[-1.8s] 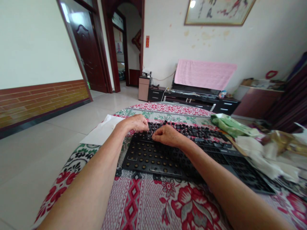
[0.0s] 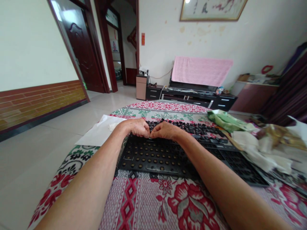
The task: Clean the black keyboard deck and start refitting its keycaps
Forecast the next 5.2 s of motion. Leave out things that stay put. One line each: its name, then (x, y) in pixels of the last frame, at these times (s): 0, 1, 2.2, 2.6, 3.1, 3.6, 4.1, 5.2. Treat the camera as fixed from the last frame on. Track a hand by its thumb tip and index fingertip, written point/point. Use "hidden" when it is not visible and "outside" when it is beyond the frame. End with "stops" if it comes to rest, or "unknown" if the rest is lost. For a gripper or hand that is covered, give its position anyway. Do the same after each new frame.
left hand: (147, 137)/(147, 138) (147, 137)/(148, 138) (147, 138)/(148, 138) (148, 139)/(147, 138) (148, 138)/(147, 138) (149, 138)/(147, 138) (150, 136)/(150, 137) (152, 137)/(154, 138)
right hand: (151, 137)/(152, 138) (152, 140)/(153, 141) (153, 137)/(153, 139) (167, 115)/(165, 116) (163, 118)/(163, 119) (159, 134)/(155, 132) (156, 139)/(154, 137) (158, 138)/(156, 138)

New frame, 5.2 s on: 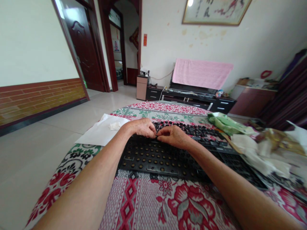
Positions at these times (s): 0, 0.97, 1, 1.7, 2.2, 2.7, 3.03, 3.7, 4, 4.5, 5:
black keycap: hidden hidden hidden hidden hidden hidden (160, 119) (161, 125) (161, 126) (162, 127) (163, 122)
left hand: (153, 138)/(155, 138) (154, 139)/(153, 140) (154, 139)/(153, 140) (153, 139)/(154, 139) (151, 123)/(151, 124) (151, 122)/(151, 123) (153, 124)/(154, 124) (160, 127)/(159, 126) (160, 128)/(159, 129) (160, 128)/(160, 129) (163, 125)/(162, 123)
right hand: (159, 139)/(157, 139) (160, 141)/(157, 142) (160, 141)/(157, 141) (159, 139)/(158, 142) (167, 121)/(165, 121) (163, 122)/(162, 122) (161, 119)/(160, 121) (163, 126)/(163, 126) (162, 127)/(162, 126) (163, 127)/(162, 127) (164, 123)/(166, 125)

